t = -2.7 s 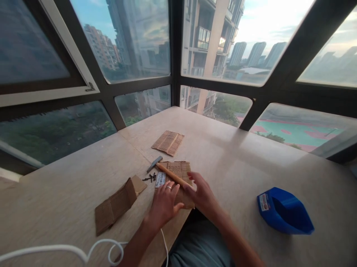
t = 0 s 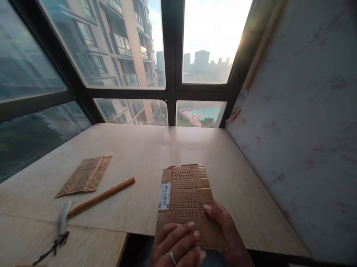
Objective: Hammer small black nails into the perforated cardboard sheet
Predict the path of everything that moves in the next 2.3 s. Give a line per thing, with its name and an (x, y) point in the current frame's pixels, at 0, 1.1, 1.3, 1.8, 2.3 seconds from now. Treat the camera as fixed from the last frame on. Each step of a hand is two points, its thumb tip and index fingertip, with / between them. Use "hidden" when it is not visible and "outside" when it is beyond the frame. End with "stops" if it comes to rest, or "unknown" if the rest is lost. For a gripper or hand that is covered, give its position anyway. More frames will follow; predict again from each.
perforated cardboard sheet with white label: (186, 204) (202, 194) stops
left hand: (191, 253)/(203, 252) (185, 186)/(176, 180) stops
right hand: (208, 207)/(197, 199) (221, 190)/(214, 188) (225, 185)/(223, 180) (196, 176)/(194, 170) (196, 177)/(195, 170)

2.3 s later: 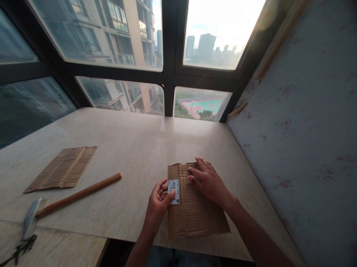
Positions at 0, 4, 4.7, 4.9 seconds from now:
wooden-handled hammer: (70, 199) (70, 199) (58, 211) (58, 211)
left hand: (175, 190)/(168, 180) outside/(11, 261) outside outside
right hand: (190, 177)/(189, 170) (142, 189)/(141, 187) (97, 197)/(93, 194) (92, 198)/(92, 197)

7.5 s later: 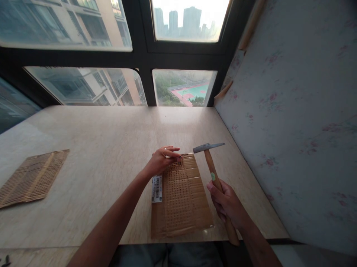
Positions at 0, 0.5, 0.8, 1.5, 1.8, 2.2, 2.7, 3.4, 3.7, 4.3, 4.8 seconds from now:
wooden-handled hammer: (213, 173) (213, 171) (206, 168) (202, 170) (202, 170) (203, 169) (206, 171) (209, 169) (210, 168) (208, 169) (218, 165)
right hand: (208, 183)/(213, 191) (212, 182)/(216, 193) (211, 182)/(219, 197) (202, 178)/(208, 190) (202, 178)/(208, 190) (203, 177)/(208, 188) (205, 181)/(210, 190) (198, 179)/(207, 181) (199, 177)/(207, 179) (198, 177)/(207, 179) (218, 173)/(216, 184)

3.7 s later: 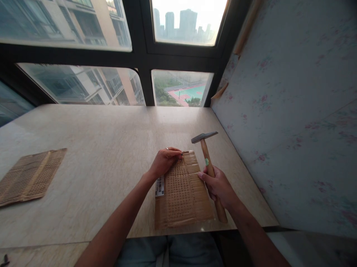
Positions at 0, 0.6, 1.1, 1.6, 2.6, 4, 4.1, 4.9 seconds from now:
wooden-handled hammer: (208, 163) (207, 164) (216, 159) (205, 168) (206, 166) (209, 161) (209, 162) (206, 163)
right hand: (198, 172)/(206, 174) (197, 172)/(205, 174) (215, 167)/(214, 178) (205, 179)/(212, 191) (204, 177)/(213, 189) (198, 171)/(206, 173) (198, 171)/(205, 172) (199, 169)/(204, 175)

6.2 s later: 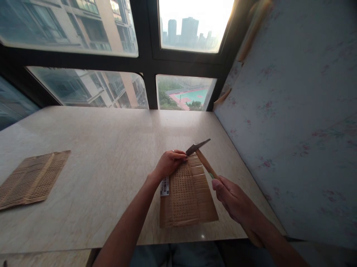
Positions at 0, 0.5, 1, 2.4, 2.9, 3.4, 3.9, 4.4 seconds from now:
wooden-handled hammer: (211, 171) (207, 171) (213, 171) hidden hidden (230, 198) (224, 197) (222, 196)
small black nail: hidden hidden hidden hidden (26, 237) (176, 156) (184, 157) (184, 157)
left hand: (186, 159)/(189, 161) (186, 160)/(190, 161) (186, 160)/(189, 158) outside (29, 237)/(35, 228) (177, 156)/(177, 155) (183, 157)/(185, 155) (183, 157)/(185, 155)

